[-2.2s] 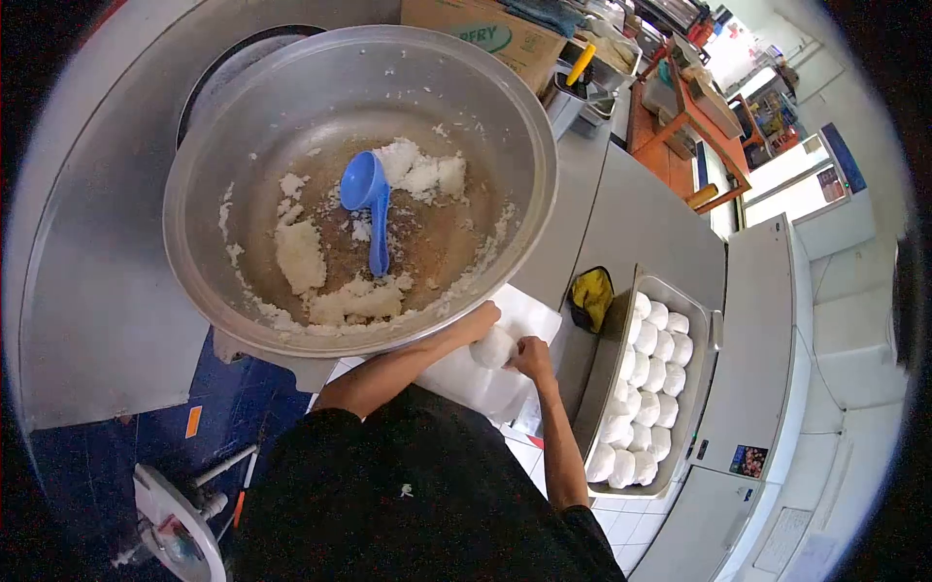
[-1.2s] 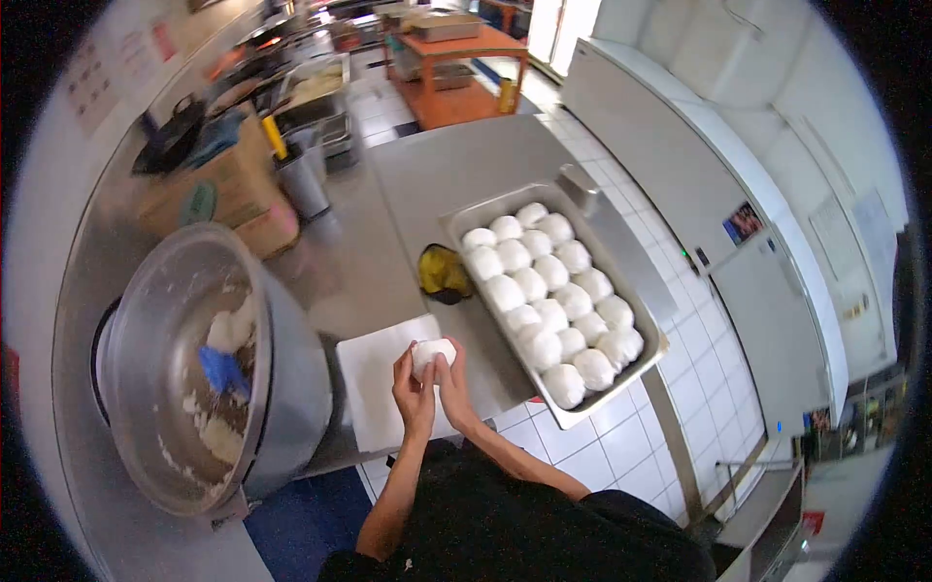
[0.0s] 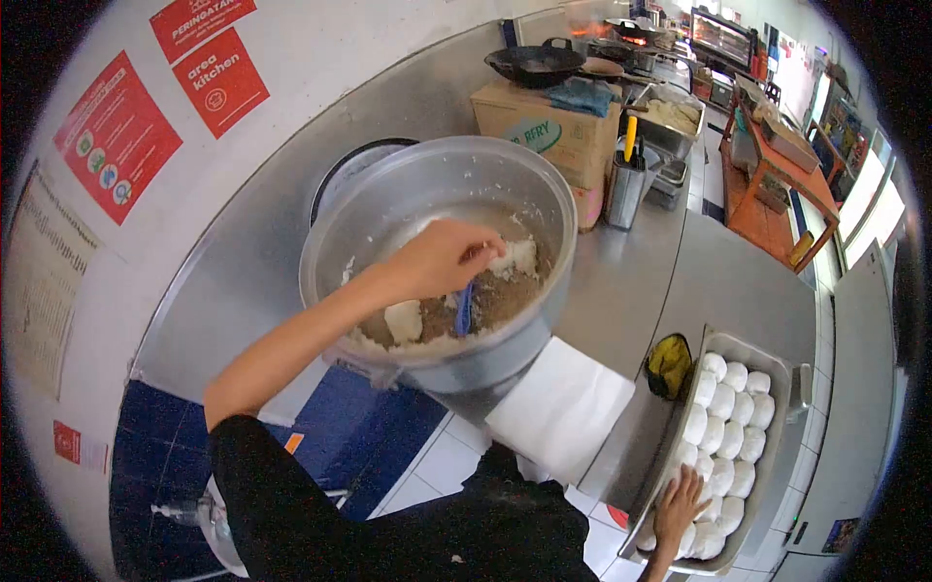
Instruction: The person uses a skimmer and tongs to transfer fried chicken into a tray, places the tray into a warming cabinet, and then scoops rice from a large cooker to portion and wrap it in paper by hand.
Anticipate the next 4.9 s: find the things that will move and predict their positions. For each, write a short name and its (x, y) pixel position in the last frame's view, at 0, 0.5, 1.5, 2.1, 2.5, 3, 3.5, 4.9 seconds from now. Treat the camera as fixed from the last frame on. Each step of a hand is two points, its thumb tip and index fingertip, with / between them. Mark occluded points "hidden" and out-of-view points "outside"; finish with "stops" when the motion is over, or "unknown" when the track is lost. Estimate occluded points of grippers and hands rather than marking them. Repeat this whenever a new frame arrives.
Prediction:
blue plastic rice scoop: (465, 303) (439, 268) (391, 265) (419, 357) (451, 368) (480, 349) (404, 249) (571, 432)
left hand: (487, 257)/(497, 256) (439, 255)/(438, 217) (389, 248)/(402, 244) (433, 314)/(430, 321) (468, 318)/(468, 334) (482, 304)/(494, 313) (423, 229)/(450, 236) (565, 426)/(570, 402)
right hand: (675, 483)/(685, 469) (630, 363)/(630, 360) (533, 299)/(520, 297) (532, 309)/(519, 302) (530, 310)/(518, 306) (535, 299)/(523, 294) (564, 387)/(562, 385) (562, 387)/(564, 375)

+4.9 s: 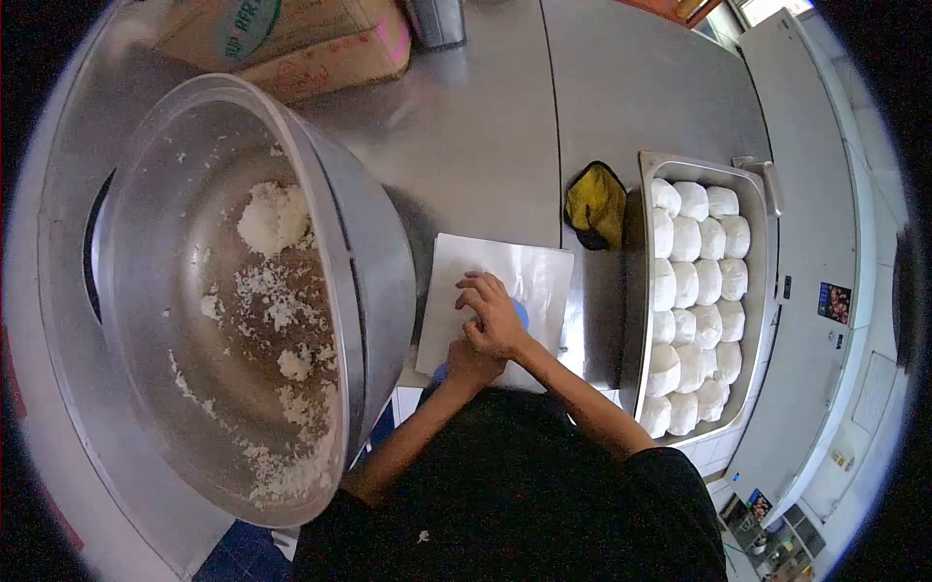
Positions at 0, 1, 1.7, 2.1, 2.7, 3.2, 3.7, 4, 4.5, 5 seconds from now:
blue plastic rice scoop: (513, 317) (495, 308) (249, 300) (267, 313) stops
paper-wrapped rice ball: hidden (526, 310) (506, 324) (510, 357) (508, 352) (503, 364) (499, 370) (498, 364) (507, 365) (500, 348)
left hand: (503, 349)/(494, 319) (503, 367)/(502, 343) (258, 516)/(225, 491) (502, 348)/(518, 315) (484, 334)/(496, 321) (464, 359)/(475, 345) (480, 375)/(491, 382) (457, 345)/(457, 316) (493, 369)/(490, 356) (475, 346)/(471, 338)
right hand: (473, 322)/(468, 307) (564, 377)/(573, 374) (544, 337)/(552, 320) (547, 305)/(548, 286) (555, 370)/(551, 366) (533, 375)/(529, 362) (489, 375)/(486, 348) (491, 400)/(495, 383) (515, 385)/(519, 371) (528, 356)/(531, 355)

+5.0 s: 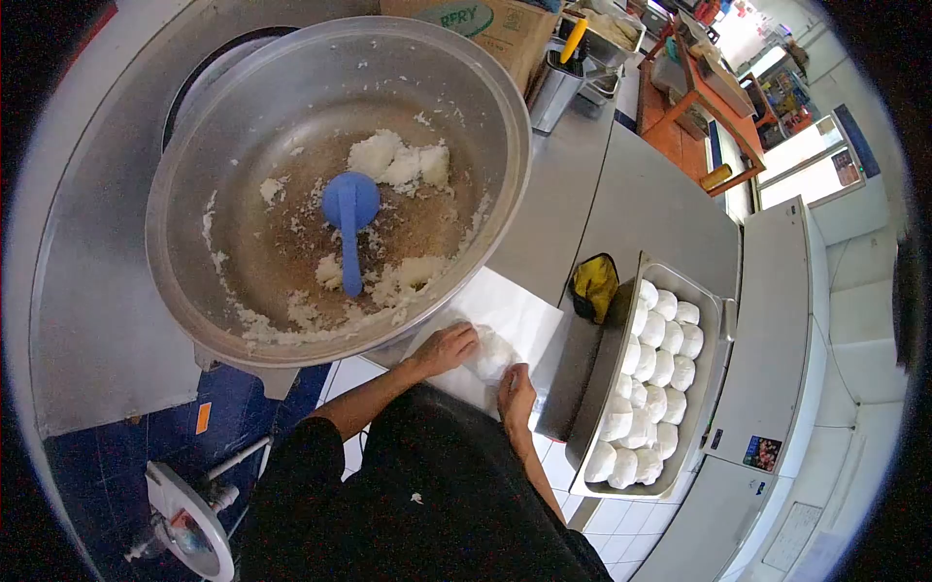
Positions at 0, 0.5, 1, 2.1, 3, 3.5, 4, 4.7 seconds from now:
blue plastic rice scoop: (349, 212) (349, 212) (349, 212) (349, 212) (349, 212) (358, 210) (325, 156) (434, 202)
paper-wrapped rice ball: (492, 356) (491, 354) (492, 357) (622, 373) (673, 433) (666, 430) stops
scooped mound of white rice: hidden hidden hidden hidden hidden hidden (398, 163) (460, 193)
left hand: (474, 346)/(471, 340) (466, 342)/(472, 338) (469, 343)/(473, 337) (590, 376)/(580, 343) (650, 463)/(686, 427) (352, 210)/(341, 192) (319, 129)/(319, 138) (421, 164)/(422, 175)
right hand: (513, 372)/(514, 373) (505, 379)/(508, 374) (502, 373)/(515, 363) (615, 371)/(635, 362) (664, 421)/(678, 420) (657, 410)/(667, 418) (612, 295)/(610, 284) (491, 216)/(489, 196)

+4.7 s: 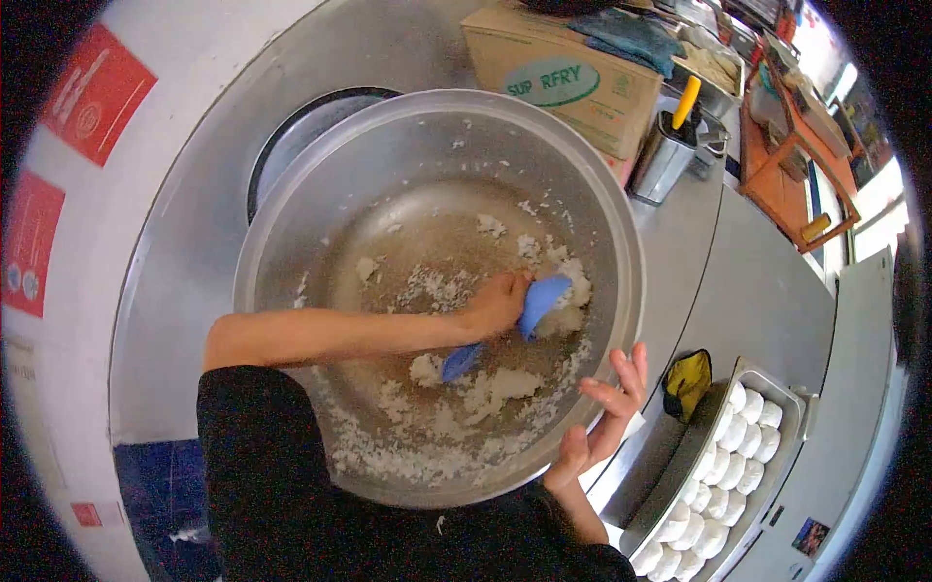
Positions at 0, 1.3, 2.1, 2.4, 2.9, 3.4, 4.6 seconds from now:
blue plastic rice scoop: (536, 308) (528, 352) (492, 393) (487, 405) (450, 386) (534, 545) (594, 449)
scooped mound of white rice: (564, 301) (548, 362) (506, 406) (501, 426) (470, 383) (538, 531) hidden
left hand: (524, 273)/(525, 276) (526, 318)/(531, 331) (491, 364)/(494, 378) (498, 373)/(499, 382) (454, 354)/(456, 390) (540, 518)/(572, 566) (572, 472)/(574, 452)
right hand: (581, 427)/(587, 380) (587, 437)/(606, 388) (589, 439)/(603, 397) (585, 440)/(601, 402) (587, 461)/(612, 424) (543, 498)/(552, 476) (581, 451)/(585, 437)

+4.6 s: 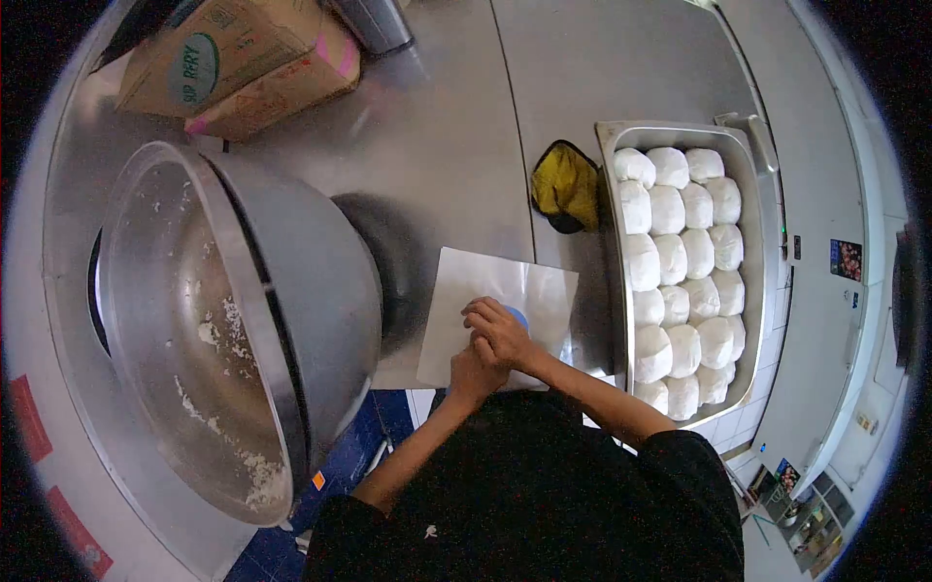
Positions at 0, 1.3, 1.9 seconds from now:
blue plastic rice scoop: (513, 320) (513, 360) (213, 498)
white wrapping paper sheet: (498, 313) (498, 313) (497, 332)
left hand: (504, 358)/(489, 338) (506, 380)/(503, 353) (215, 526)/(179, 501)
right hand: (480, 342)/(472, 326) (565, 379)/(571, 376) (535, 317)/(544, 299)

